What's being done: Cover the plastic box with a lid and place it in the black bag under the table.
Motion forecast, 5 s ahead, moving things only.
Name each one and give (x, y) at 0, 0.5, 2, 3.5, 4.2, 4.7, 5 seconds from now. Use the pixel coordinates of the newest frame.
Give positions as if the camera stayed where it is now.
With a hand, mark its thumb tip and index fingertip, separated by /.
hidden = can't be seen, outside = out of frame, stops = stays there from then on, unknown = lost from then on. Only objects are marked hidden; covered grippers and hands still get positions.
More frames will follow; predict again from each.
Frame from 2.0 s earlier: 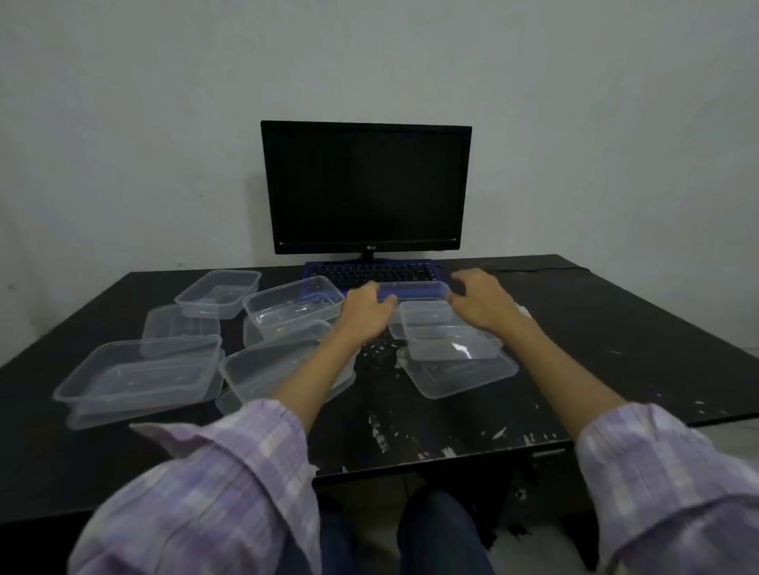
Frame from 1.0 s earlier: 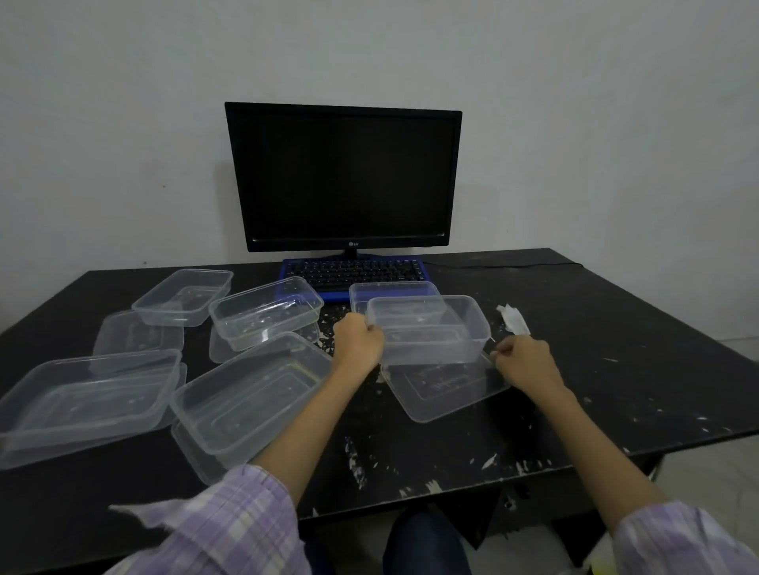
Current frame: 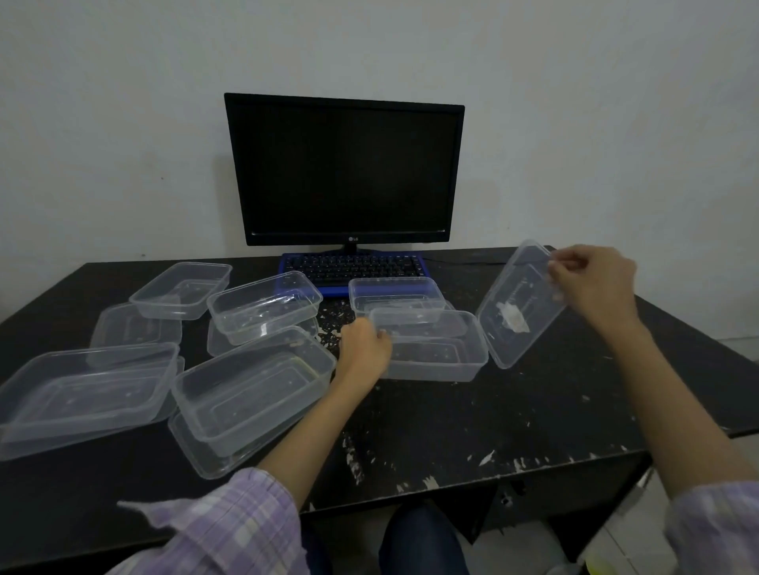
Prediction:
clear plastic box: (427, 345) (427, 352) (427, 352) (426, 359) (353, 288) outside outside
clear plastic lid: (522, 303) (433, 284) (425, 335) (425, 343) (355, 263) outside outside
left hand: (379, 328)/(375, 334) (421, 264)/(437, 280) (368, 333)/(367, 328) (377, 338)/(367, 333) (269, 255)/(292, 260) outside outside
right hand: (554, 260)/(555, 252) (430, 286)/(434, 269) (475, 335)/(475, 325) (474, 332)/(471, 338) (407, 263)/(402, 261) (91, 378)/(81, 376) outside

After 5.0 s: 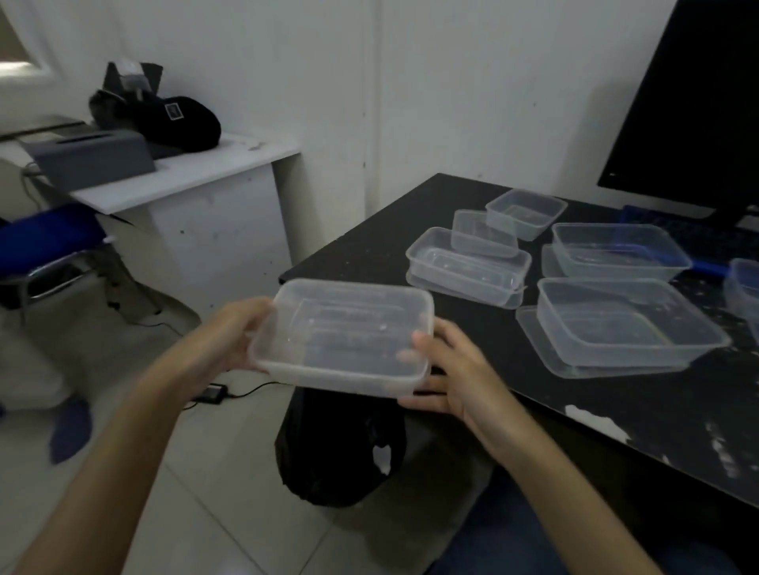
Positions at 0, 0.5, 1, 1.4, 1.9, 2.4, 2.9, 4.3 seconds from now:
clear plastic box: (344, 343) (363, 413) (354, 395) (364, 395) hidden hidden hidden hidden
clear plastic lid: (344, 330) (362, 401) (353, 387) (363, 387) hidden hidden hidden hidden
clear plastic box: (626, 322) (626, 322) (626, 322) (626, 322) (626, 322) (626, 322) (626, 322) outside
black bag: (340, 445) (340, 445) (340, 427) (344, 432) (340, 423) (339, 417) (354, 417) hidden
left hand: (274, 312)/(299, 314) (298, 406)/(278, 398) (312, 423)/(309, 423) (303, 416)/(304, 416) (312, 414)/(312, 414) (317, 419)/(307, 414) (367, 343)/(376, 341) outside/(756, 308)
right hand: (413, 335)/(407, 317) (397, 404)/(406, 387) (373, 389)/(394, 374) (395, 383)/(405, 372) (353, 410)/(355, 404) (361, 412)/(357, 402) (400, 371)/(391, 360) outside

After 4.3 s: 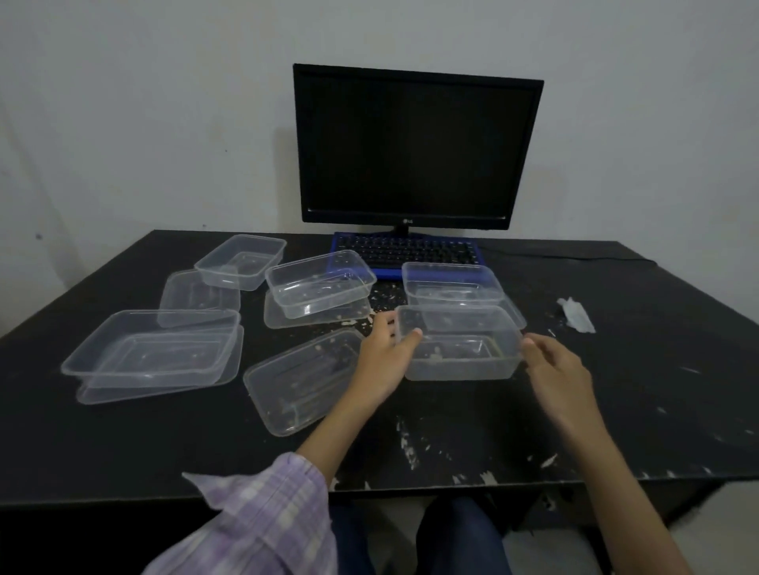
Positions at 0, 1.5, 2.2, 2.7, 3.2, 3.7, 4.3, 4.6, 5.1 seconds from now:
clear plastic box: (458, 343) (457, 345) (457, 345) (457, 345) (390, 334) (383, 336) (246, 376) outside outside
clear plastic lid: (308, 381) (319, 301) (445, 303) (439, 328) (391, 325) (392, 324) (311, 325) (142, 399) outside
left hand: (422, 324)/(406, 310) (284, 336)/(290, 333) (387, 314)/(386, 289) (388, 319)/(394, 306) (335, 321)/(337, 305) (335, 321)/(337, 316) (210, 329)/(228, 320) outside outside
right hand: (524, 337)/(520, 330) (356, 307)/(346, 306) (518, 297)/(516, 292) (501, 340)/(499, 341) (451, 332)/(447, 319) (447, 335)/(438, 329) (370, 323)/(362, 323) (196, 417)/(201, 391) outside/(84, 558)

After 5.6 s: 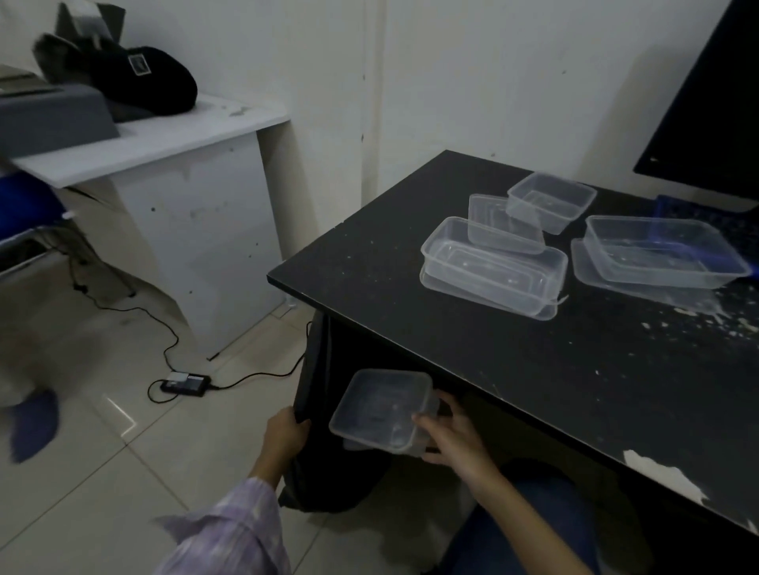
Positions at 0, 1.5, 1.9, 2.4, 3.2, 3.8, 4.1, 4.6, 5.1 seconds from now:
clear plastic box: (495, 266) (495, 266) (495, 266) (495, 266) (530, 263) outside outside stops
clear plastic lid: (489, 283) (489, 283) (489, 283) (489, 283) (489, 283) (489, 283) (489, 283) (511, 283) (553, 252)
black bag: (338, 445) (335, 451) (347, 445) (382, 473) stops
left hand: (309, 421)/(296, 423) (280, 412)/(296, 416) (298, 414)/(294, 406) (363, 334)/(377, 335) (468, 225)/(455, 217) (705, 309)/(702, 318) (669, 275)/(668, 278) (470, 254)/(454, 247) (505, 213)/(475, 193)
right hand: (413, 418)/(426, 392) (374, 484)/(384, 462) (390, 448)/(389, 425) (417, 406)/(409, 394) (593, 281)/(600, 264) outside outside (586, 302)/(575, 290) (639, 269)/(642, 250)

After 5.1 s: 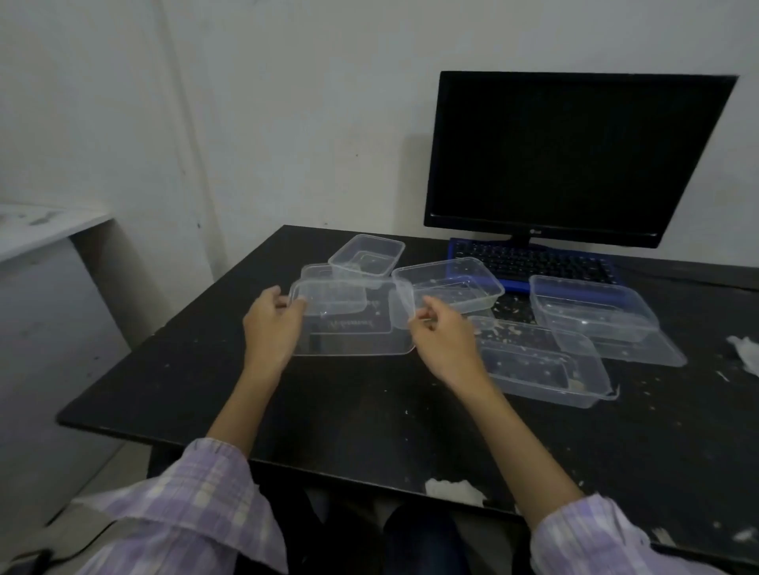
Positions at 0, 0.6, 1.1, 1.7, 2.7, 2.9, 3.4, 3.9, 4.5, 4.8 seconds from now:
clear plastic box: (540, 362) (540, 362) (540, 362) (534, 368) (528, 365) (529, 365) (462, 356) (228, 480) (214, 569) (281, 520)
clear plastic lid: (351, 317) (533, 300) (530, 351) (526, 354) (522, 355) (522, 354) (456, 338) (237, 446) (225, 551) (290, 508)
left hand: (301, 292)/(278, 277) (454, 272)/(472, 278) (470, 335)/(466, 327) (468, 343)/(460, 326) (473, 339)/(467, 308) (475, 336)/(473, 314) (385, 318)/(416, 316) (99, 491)/(152, 432) (127, 532)/(158, 528) (210, 529)/(183, 538)
right hand: (413, 316)/(417, 298) (646, 299)/(614, 316) (606, 363)/(610, 353) (599, 365)/(600, 347) (596, 354)/(588, 327) (598, 355)/(580, 341) (526, 350)/(508, 347) (319, 462)/(305, 430) (281, 542)/(277, 500) (331, 515)/(326, 497)

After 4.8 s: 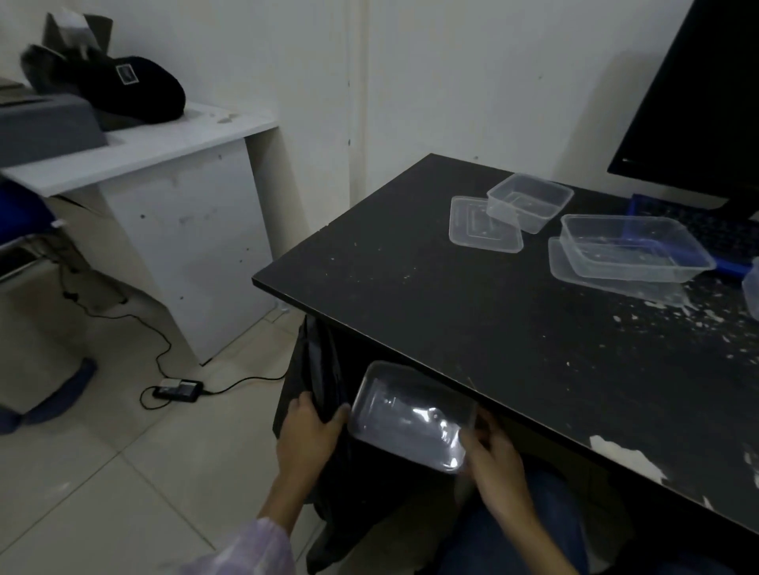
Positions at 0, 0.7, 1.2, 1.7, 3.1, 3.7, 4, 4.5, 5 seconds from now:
clear plastic box: (633, 248) (633, 248) (633, 248) (633, 248) (685, 328) (673, 343) stops
clear plastic lid: (618, 272) (618, 272) (618, 272) (618, 272) (618, 272) (618, 272) (624, 267) (643, 254) (707, 280)
black bag: (346, 456) (333, 438) (368, 438) (368, 438) hidden hidden hidden hidden hidden
left hand: (345, 406)/(321, 405) (308, 427)/(306, 400) (350, 399)/(352, 383) (494, 297)/(498, 300) (637, 289)/(623, 280) (595, 248)/(581, 240) (584, 244)/(582, 255) (626, 222)/(597, 215) (624, 222)/(622, 225)
right hand: (455, 432)/(454, 415) (359, 443)/(358, 420) (400, 422)/(387, 402) (571, 349)/(551, 334) outside outside (739, 282)/(722, 300) (735, 266)/(720, 282) outside

